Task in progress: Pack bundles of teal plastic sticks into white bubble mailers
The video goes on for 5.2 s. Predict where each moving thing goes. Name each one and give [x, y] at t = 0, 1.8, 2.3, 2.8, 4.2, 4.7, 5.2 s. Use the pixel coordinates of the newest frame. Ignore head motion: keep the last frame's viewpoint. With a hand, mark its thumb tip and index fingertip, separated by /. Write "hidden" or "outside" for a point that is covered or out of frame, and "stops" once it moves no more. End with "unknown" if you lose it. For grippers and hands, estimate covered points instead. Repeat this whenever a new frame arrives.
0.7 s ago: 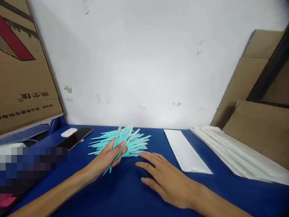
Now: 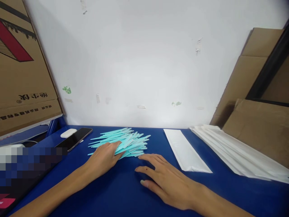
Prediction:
bundle of teal plastic sticks: [121, 146] [128, 153] [128, 152] [127, 151] [126, 151] [129, 158] [128, 155]
white bubble mailer: [242, 149] [242, 149] [242, 149] [244, 145] [169, 147] [166, 150] [157, 157]
left hand: [125, 150]/[120, 152] [141, 162]/[131, 169] unknown
right hand: [145, 184]/[135, 172] [162, 146]/[157, 129] [209, 127]/[224, 133] [209, 128]/[227, 131] [157, 162]/[152, 140] [156, 166]/[150, 143] [148, 173]/[141, 149]

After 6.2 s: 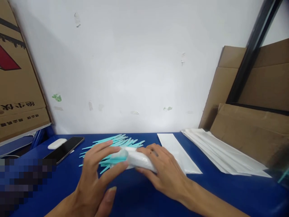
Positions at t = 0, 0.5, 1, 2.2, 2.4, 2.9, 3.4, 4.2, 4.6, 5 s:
white bubble mailer: [148, 160] [158, 154] [132, 171] [131, 196] [130, 197] [142, 198] [190, 150] [169, 156] [170, 153] [170, 153]
left hand: [111, 185]/[126, 169] [134, 184]/[139, 159] [126, 162]/[133, 159] [123, 156]/[126, 157] [121, 156]/[125, 160] [129, 165]/[133, 166] [129, 167]/[133, 172] [114, 167]/[117, 157] [112, 166]/[116, 161] [111, 175]/[120, 162]
right hand: [140, 168]/[137, 151] [159, 147]/[160, 127] [146, 161]/[142, 144] [151, 152]/[146, 154] [155, 153]/[148, 157] [162, 161]/[158, 165] [165, 122]/[166, 119] [157, 144]/[151, 144] [152, 159]/[144, 160] [142, 180]/[134, 159]

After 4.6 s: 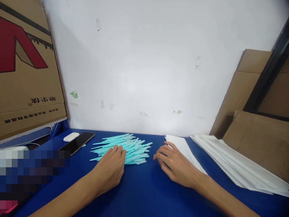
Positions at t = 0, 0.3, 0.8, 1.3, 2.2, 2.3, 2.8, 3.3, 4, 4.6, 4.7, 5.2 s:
bundle of teal plastic sticks: hidden [134, 166] [139, 168] [141, 179] [147, 174] [144, 173] [131, 155] [123, 154] [134, 164] [134, 165] stops
single teal plastic stick: hidden hidden hidden hidden hidden [106, 216] [106, 216] [118, 187] [141, 170] stops
left hand: [122, 163]/[125, 159] [120, 171]/[129, 160] [120, 183]/[135, 165] [128, 183]/[138, 171] [132, 178]/[142, 166] [130, 177]/[140, 165] [139, 158]/[134, 165] [133, 148]/[129, 160] [145, 161]/[145, 173] [143, 160]/[143, 177] [143, 160]/[141, 178] [141, 164]/[138, 181]
right hand: [162, 161]/[153, 162] [152, 181]/[144, 159] [148, 179]/[144, 160] [150, 177]/[145, 174] [166, 151]/[149, 146] [161, 153]/[145, 147] [156, 155]/[151, 143] [133, 213]/[123, 184] [147, 159]/[143, 163] [150, 157]/[146, 160] [150, 157]/[147, 160] [148, 159]/[145, 162]

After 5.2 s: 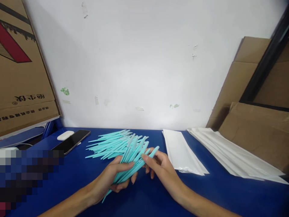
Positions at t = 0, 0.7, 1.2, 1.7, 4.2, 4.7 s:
bundle of teal plastic sticks: [129, 163] [128, 162] [128, 161] [121, 156] [133, 160] [125, 150]
white bubble mailer: hidden hidden hidden [238, 152] [232, 135] [165, 142]
left hand: [136, 160]/[133, 177] [135, 161]/[134, 178] [136, 161]/[132, 172] [137, 160]/[132, 167] [134, 156]/[135, 172] [128, 152]/[128, 155]
right hand: [143, 154]/[141, 158] [145, 155]/[141, 159] [147, 152]/[139, 156] [148, 169]/[151, 139] [201, 122]/[210, 117] [160, 154]/[152, 134]

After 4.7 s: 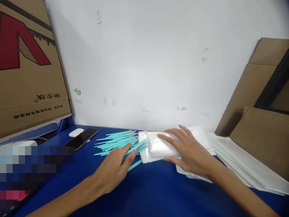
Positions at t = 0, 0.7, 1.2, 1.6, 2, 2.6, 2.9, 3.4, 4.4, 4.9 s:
bundle of teal plastic sticks: [132, 150] [133, 155] [131, 161] [130, 167] [128, 174] [173, 116] [161, 126] [144, 121] hidden hidden
white bubble mailer: [174, 145] [173, 151] [161, 164] [152, 195] [152, 198] [171, 166] [163, 174] [142, 169] [149, 185] [146, 188]
left hand: [136, 152]/[134, 155] [136, 159]/[133, 152] [132, 152]/[128, 157] [137, 161]/[135, 165] [139, 167]/[143, 170] [127, 151]/[135, 144] [142, 159]/[149, 146] [131, 150]/[136, 135] [146, 162]/[148, 166] [137, 154]/[136, 153]
right hand: [167, 156]/[159, 136] [162, 166]/[153, 146] [146, 185]/[140, 156] [144, 187]/[141, 164] [142, 193]/[142, 183] [173, 140]/[171, 129] [164, 147]/[161, 138] [158, 162]/[151, 154] [162, 146]/[168, 162] [161, 150]/[155, 150]

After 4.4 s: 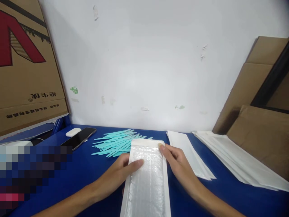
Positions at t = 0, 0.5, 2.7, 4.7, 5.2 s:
white bubble mailer: [146, 184] [144, 187] [191, 155] [193, 153] [193, 153]
left hand: [144, 161]/[146, 165] [135, 153]/[134, 152] [140, 167]/[142, 174] [124, 157]/[128, 159] [132, 152]/[135, 154]
right hand: [160, 145]/[166, 161] [160, 148]/[154, 149] [175, 133]/[177, 129] [205, 134]/[218, 135] [200, 134]/[210, 135]

